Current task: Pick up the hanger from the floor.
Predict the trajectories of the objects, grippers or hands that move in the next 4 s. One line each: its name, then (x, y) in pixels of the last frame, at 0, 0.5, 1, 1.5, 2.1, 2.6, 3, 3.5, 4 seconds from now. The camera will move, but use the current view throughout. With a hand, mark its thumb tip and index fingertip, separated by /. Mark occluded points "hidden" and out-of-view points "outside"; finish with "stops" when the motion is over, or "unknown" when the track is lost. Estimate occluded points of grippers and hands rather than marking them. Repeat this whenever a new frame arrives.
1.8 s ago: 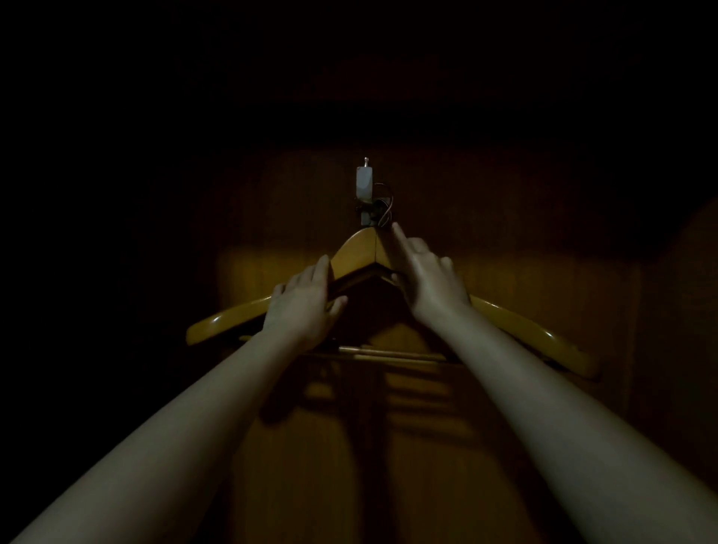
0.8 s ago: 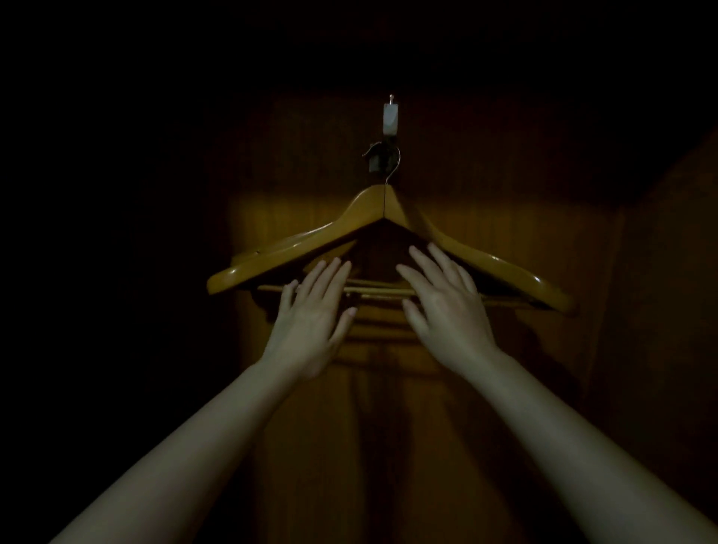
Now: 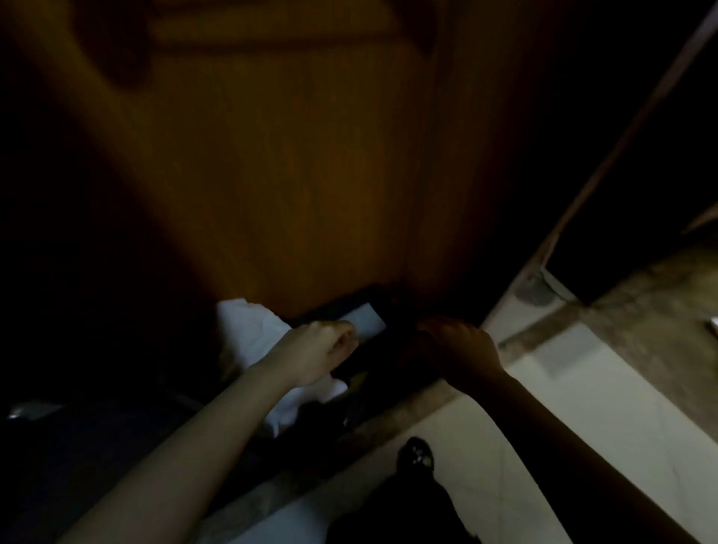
left hand: (357, 339)/(351, 339) (455, 500)/(438, 506) outside (631, 537)/(609, 535) (704, 404)/(682, 407) outside outside outside outside
right hand: (420, 331)/(411, 317) outside outside outside outside outside outside outside outside

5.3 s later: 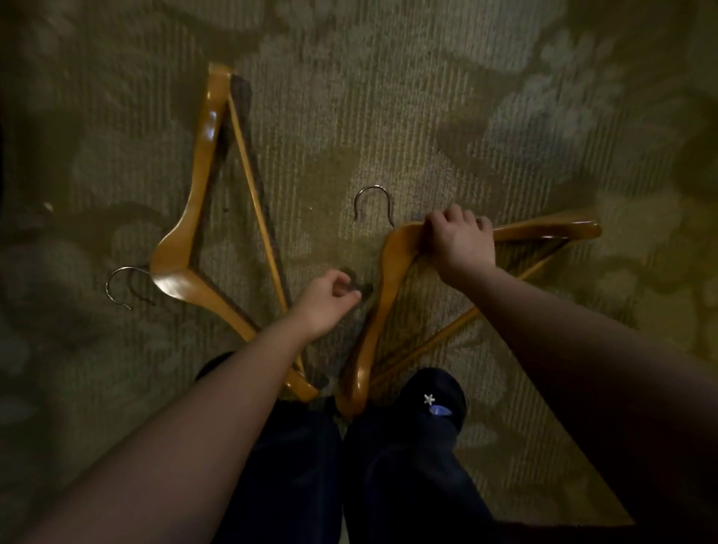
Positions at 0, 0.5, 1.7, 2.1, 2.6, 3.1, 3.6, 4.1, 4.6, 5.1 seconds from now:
wide-shouldered wooden hanger: (411, 254) (424, 256) (415, 219) (408, 211) hidden hidden hidden hidden hidden hidden
wide-shouldered wooden hanger: (195, 260) (195, 260) (187, 256) (132, 234) hidden hidden hidden hidden hidden hidden
left hand: (360, 288)/(354, 276) (416, 260)/(415, 251) (228, 294)/(223, 307) (178, 296)/(165, 287) unknown
right hand: (437, 247)/(431, 212) (441, 266)/(435, 258) (418, 228)/(395, 243) (414, 236)/(409, 259) unknown

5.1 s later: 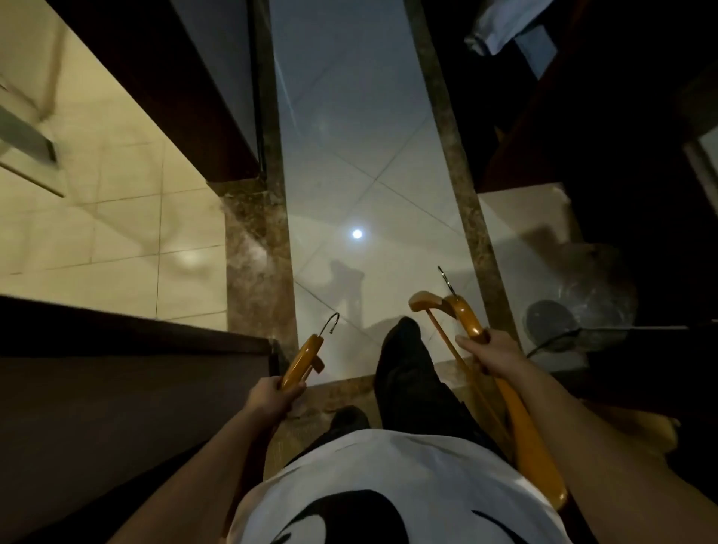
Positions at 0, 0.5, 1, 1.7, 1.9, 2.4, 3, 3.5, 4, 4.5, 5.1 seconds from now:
wide-shouldered wooden hanger: (462, 316) (516, 240) (478, 127) outside outside outside outside outside outside outside outside
wide-shouldered wooden hanger: (303, 361) (364, 193) (330, 130) outside outside outside outside outside outside outside outside
left hand: (304, 385)/(300, 391) (364, 207)/(353, 218) (327, 139)/(321, 150) (335, 2)/(329, 17) outside outside outside outside outside outside outside
right hand: (455, 336)/(462, 348) (511, 268)/(516, 274) (472, 151)/(479, 166) (443, 4)/(449, 21) (461, 0)/(470, 21) outside outside outside outside outside unknown

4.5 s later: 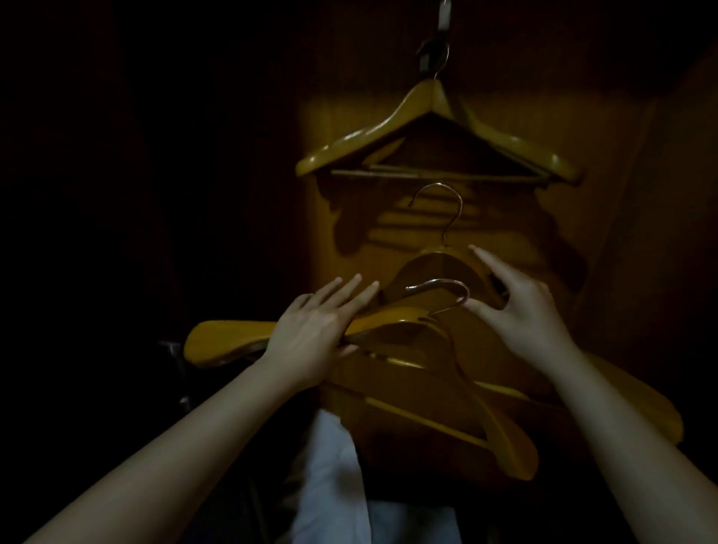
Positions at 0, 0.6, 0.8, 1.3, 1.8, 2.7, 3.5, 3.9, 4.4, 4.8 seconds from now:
wide-shouldered wooden hanger: (447, 275) (484, 98) (469, 78) (441, 87) (426, 102) (429, 118) stops
wide-shouldered wooden hanger: (409, 337) (457, 145) (452, 125) (425, 127) (419, 136) (471, 128) (432, 101) (436, 103) (437, 102) (430, 101)
left hand: (368, 338)/(376, 268) (413, 159)/(421, 101) (406, 132)/(417, 77) (392, 140)/(392, 94) (390, 152)/(383, 114) (434, 159)/(423, 136) (389, 122)/(391, 99) (399, 127)/(389, 119) (403, 138)/(393, 115) (403, 141)/(388, 100)
right hand: (457, 301)/(470, 239) (490, 128)/(514, 64) (476, 101)/(488, 57) (458, 95)/(465, 62) (442, 119)/(451, 80) (466, 151)/(493, 73) (441, 113)/(451, 57) (453, 118)/(456, 62) (454, 117)/(455, 47) (446, 123)/(458, 58)

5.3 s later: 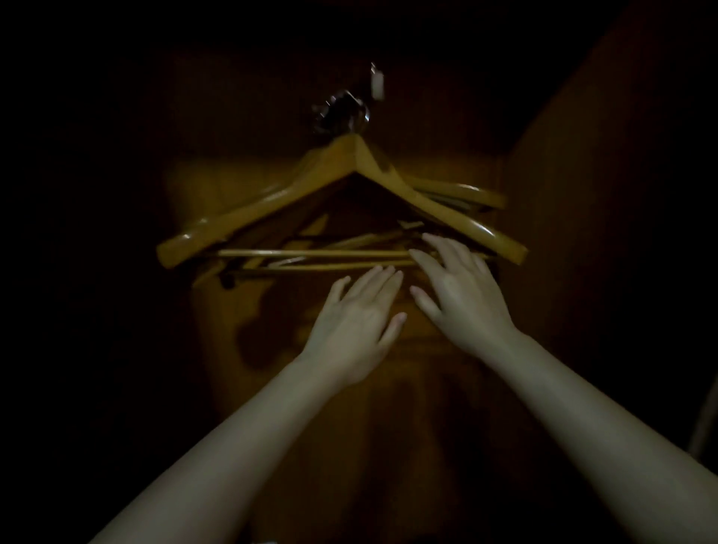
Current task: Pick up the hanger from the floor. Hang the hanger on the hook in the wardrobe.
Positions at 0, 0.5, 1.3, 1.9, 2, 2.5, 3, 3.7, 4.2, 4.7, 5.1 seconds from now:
left hand: (408, 307)/(404, 259) outside outside outside outside outside outside outside outside outside outside
right hand: (411, 286)/(412, 248) outside unknown

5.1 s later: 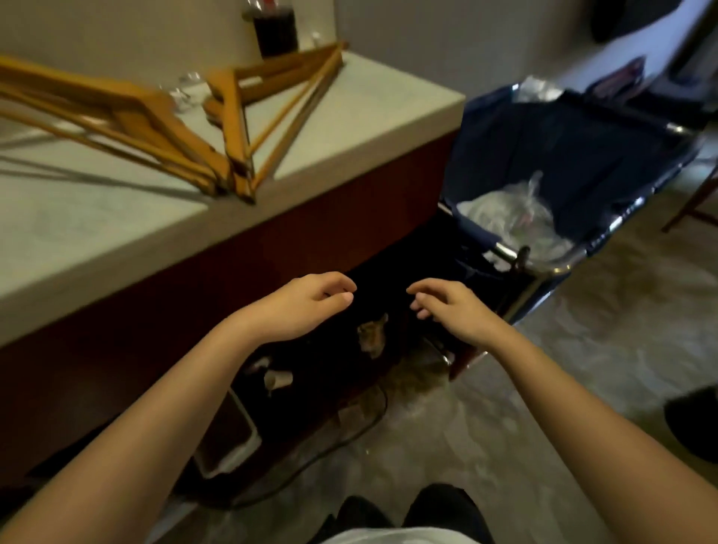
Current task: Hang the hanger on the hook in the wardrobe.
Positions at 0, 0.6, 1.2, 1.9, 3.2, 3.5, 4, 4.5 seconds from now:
notched wooden hanger: (238, 85) (238, 85) (236, 81) outside outside outside outside outside
notched wooden hanger: (233, 112) (233, 112) (233, 112) (233, 112) (269, 119) (292, 93) (359, 38) outside
left hand: (355, 294)/(363, 288) (302, 63)/(304, 60) (258, 94)/(222, 71) outside (29, 5)/outside (77, 24)/(56, 5) outside/(126, 1) outside
right hand: (417, 294)/(404, 292) (340, 60)/(324, 60) (263, 77)/(245, 56) outside (250, 135)/(255, 91) (278, 111)/(281, 98) (330, 23)/(336, 46) outside

